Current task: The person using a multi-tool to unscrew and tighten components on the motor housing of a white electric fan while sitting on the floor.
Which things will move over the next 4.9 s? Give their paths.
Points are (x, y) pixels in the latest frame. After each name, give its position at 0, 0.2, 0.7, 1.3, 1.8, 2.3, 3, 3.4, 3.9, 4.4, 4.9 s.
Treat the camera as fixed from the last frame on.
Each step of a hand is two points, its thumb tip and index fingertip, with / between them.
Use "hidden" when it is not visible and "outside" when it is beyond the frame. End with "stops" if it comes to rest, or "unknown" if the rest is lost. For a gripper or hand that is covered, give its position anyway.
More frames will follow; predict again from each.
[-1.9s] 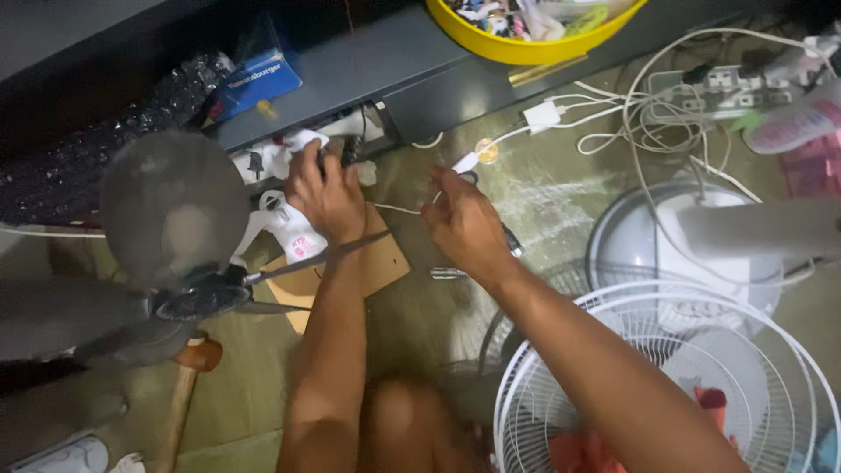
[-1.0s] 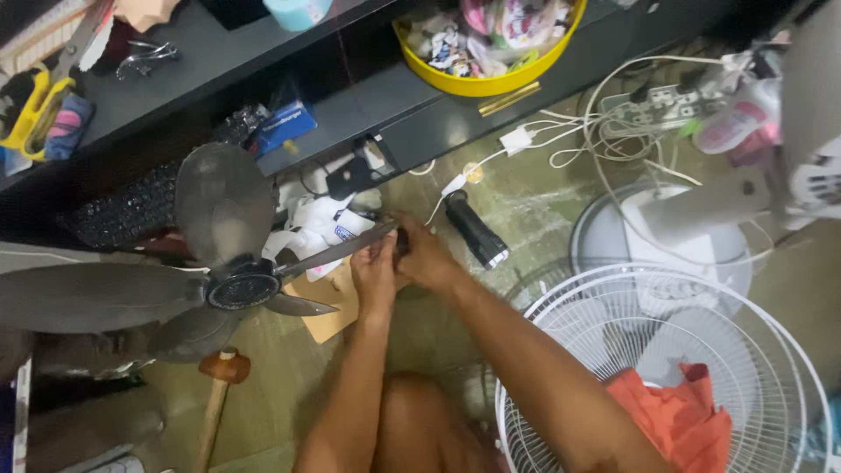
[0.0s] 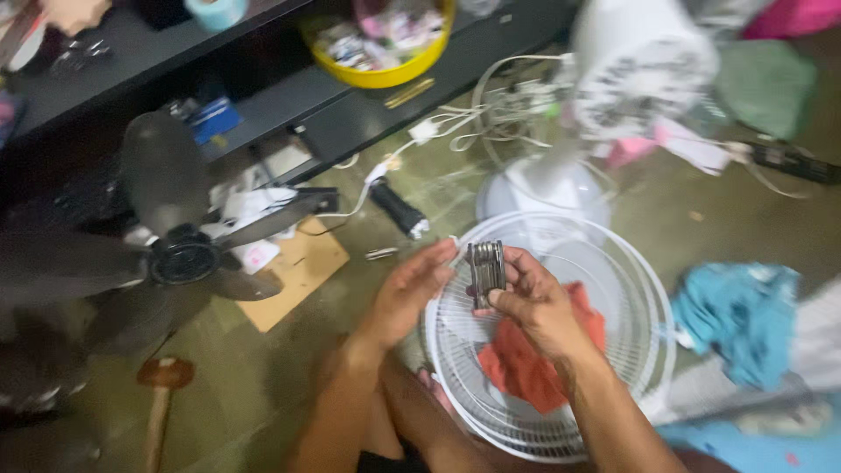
folding metal multi-tool: (486, 273) (574, 320) (683, 411) (661, 400) (665, 407) (643, 419) (644, 434) (650, 413) (663, 437) (703, 464) (667, 385)
left hand: (445, 275)/(449, 243) (558, 342)/(552, 283) (669, 419)/(671, 364) (632, 376)/(657, 338) (626, 358)/(679, 355) (632, 361)/(672, 377) (675, 471)/(680, 440) (667, 416)/(680, 380) (653, 380)/(680, 388) (699, 398)/(712, 414) (660, 323)/(672, 328)
right hand: (491, 296)/(485, 252) (580, 349)/(584, 291) (717, 457)/(702, 385) (658, 466)/(691, 452) (682, 448)/(710, 427) (664, 453)/(672, 416) (679, 390)/(661, 393) (623, 447)/(694, 392) (653, 438)/(644, 383) (749, 451)/(661, 439) (686, 388)/(645, 351)

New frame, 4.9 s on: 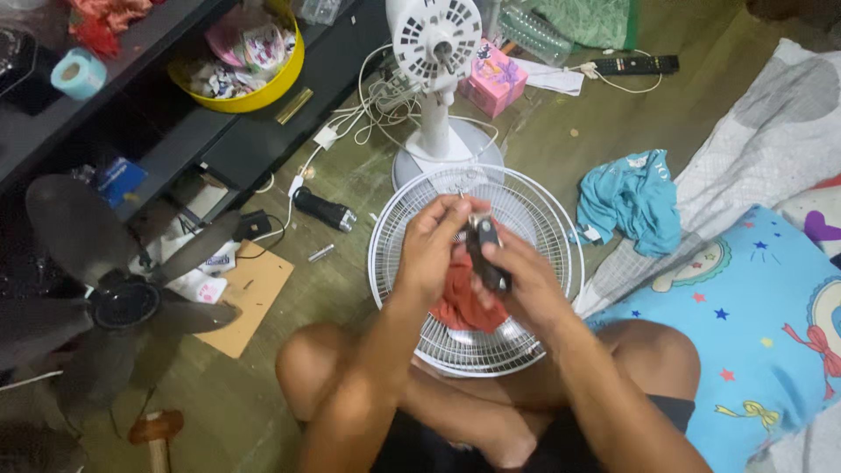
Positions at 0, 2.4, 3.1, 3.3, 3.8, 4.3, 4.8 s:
folding metal multi-tool: (486, 252) (496, 67) (492, 62) (485, 69) (483, 44) (494, 85) (485, 73)
white electric fan body with motor housing: (436, 72) (466, 23) (459, 17) stops
left hand: (464, 207)/(477, 209) outside outside outside outside outside outside
right hand: (492, 246)/(468, 234) (507, 33)/(481, 40) (488, 26)/(473, 44) (478, 39)/(474, 54) (483, 68)/(482, 27) (497, 37)/(473, 58) (498, 28)/(468, 49)

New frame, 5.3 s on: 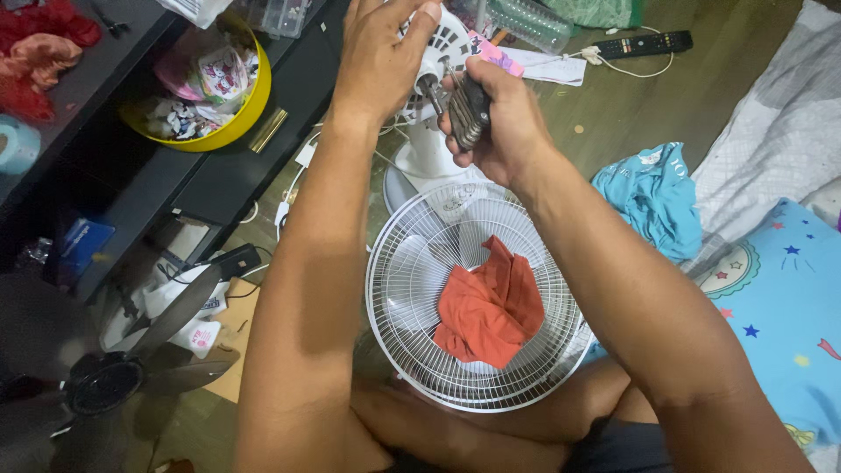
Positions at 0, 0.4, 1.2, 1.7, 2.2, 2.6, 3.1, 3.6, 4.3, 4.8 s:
folding metal multi-tool: (468, 110) (461, 116) (451, 82) (469, 79) (463, 106) (461, 111) (455, 114) (455, 114) (457, 112) (462, 76)
right hand: (477, 58)/(446, 87) (462, 65)/(445, 85) (453, 99)/(470, 69) (457, 89)/(471, 66) (475, 61)/(446, 85) (479, 62)/(447, 85) (459, 61)/(455, 76) (465, 52)/(447, 95) (453, 57)/(445, 90) (447, 86)/(474, 60)

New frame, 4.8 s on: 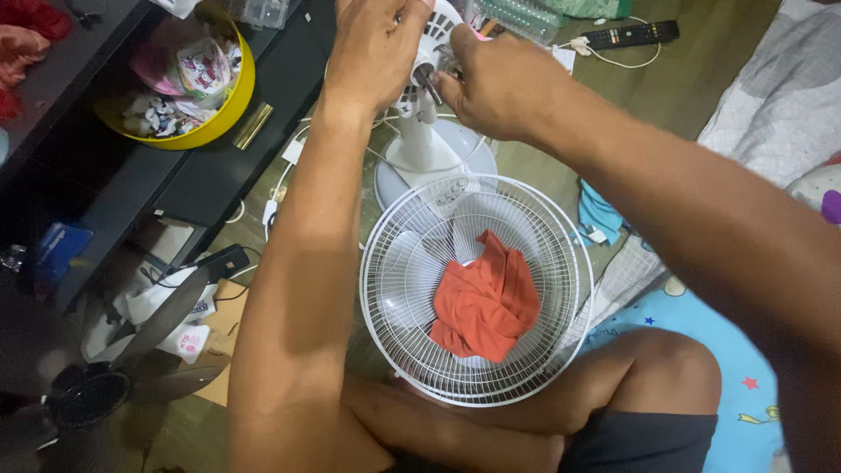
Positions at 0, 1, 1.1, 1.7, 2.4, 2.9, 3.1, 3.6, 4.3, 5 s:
folding metal multi-tool: (455, 71) (467, 106) (462, 104) (459, 99) (460, 103) (456, 104) (455, 101) (465, 59) (478, 104) (434, 81)
left hand: outside outside/(411, 2) outside/(414, 1) outside/(416, 1) (427, 1)/outside (426, 6)/(419, 1) (428, 4)/(413, 6) (426, 2)/(421, 7) (388, 88)/outside (394, 70)/outside
right hand: (440, 81)/(466, 55) (482, 58)/(439, 77) (478, 55)/(435, 75) (472, 48)/(439, 75) (469, 47)/(439, 75) (456, 52)/(445, 79) (445, 60)/(452, 67) (464, 90)/(462, 52) (471, 64)/(456, 70) (422, 95)/(450, 46)

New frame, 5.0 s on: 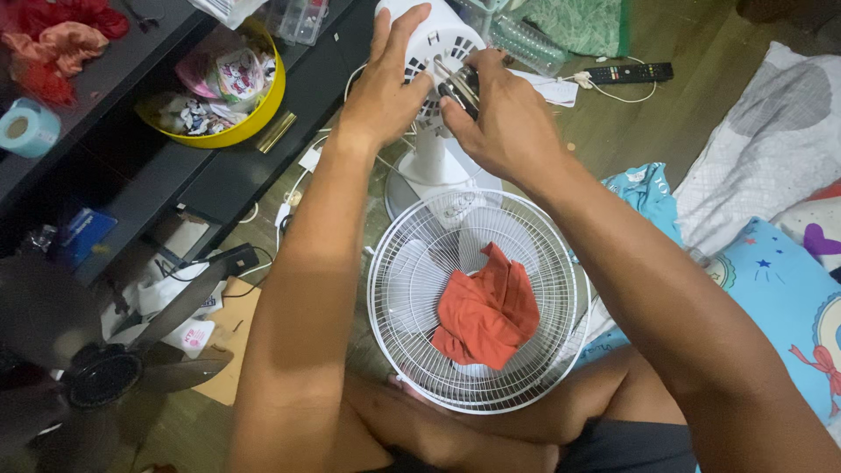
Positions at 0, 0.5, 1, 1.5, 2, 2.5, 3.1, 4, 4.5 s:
folding metal multi-tool: (460, 91) (456, 86) (450, 86) (454, 81) (453, 76) (448, 73) (440, 54) (456, 66) (440, 77)
right hand: (449, 102)/(476, 61) (442, 99)/(475, 59) (438, 104)/(470, 59) (446, 103)/(465, 65) (442, 96)/(463, 72) (437, 97)/(463, 68) (431, 62)/(456, 51) (435, 88)/(457, 59) (429, 98)/(451, 59)

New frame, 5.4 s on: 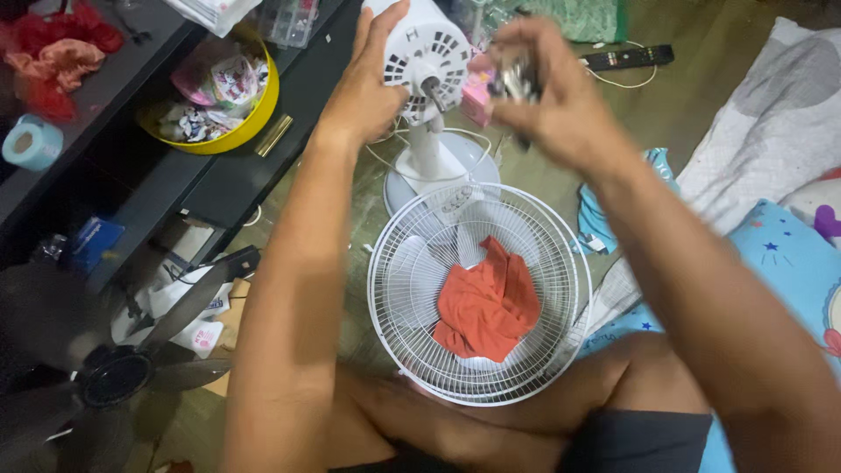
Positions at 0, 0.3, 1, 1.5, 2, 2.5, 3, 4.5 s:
folding metal multi-tool: (515, 79) (508, 191) (478, 280) (452, 233) (417, 147) (421, 135) stops
left hand: (397, 94)/(399, 4) (396, 133)/(375, 99) (468, 244)/(469, 247) (421, 185)/(425, 183) (427, 13)/(434, 3) (418, 14)/(411, 38) (418, 19)/(427, 13) (417, 21)/(435, 11)
right hand: (493, 113)/(504, 44) (481, 212)/(495, 164) (458, 284)/(467, 251) (443, 223)/(433, 197) (430, 118)/(406, 112) (433, 106)/(403, 100) (439, 102)/(409, 100) (431, 99)/(404, 112)

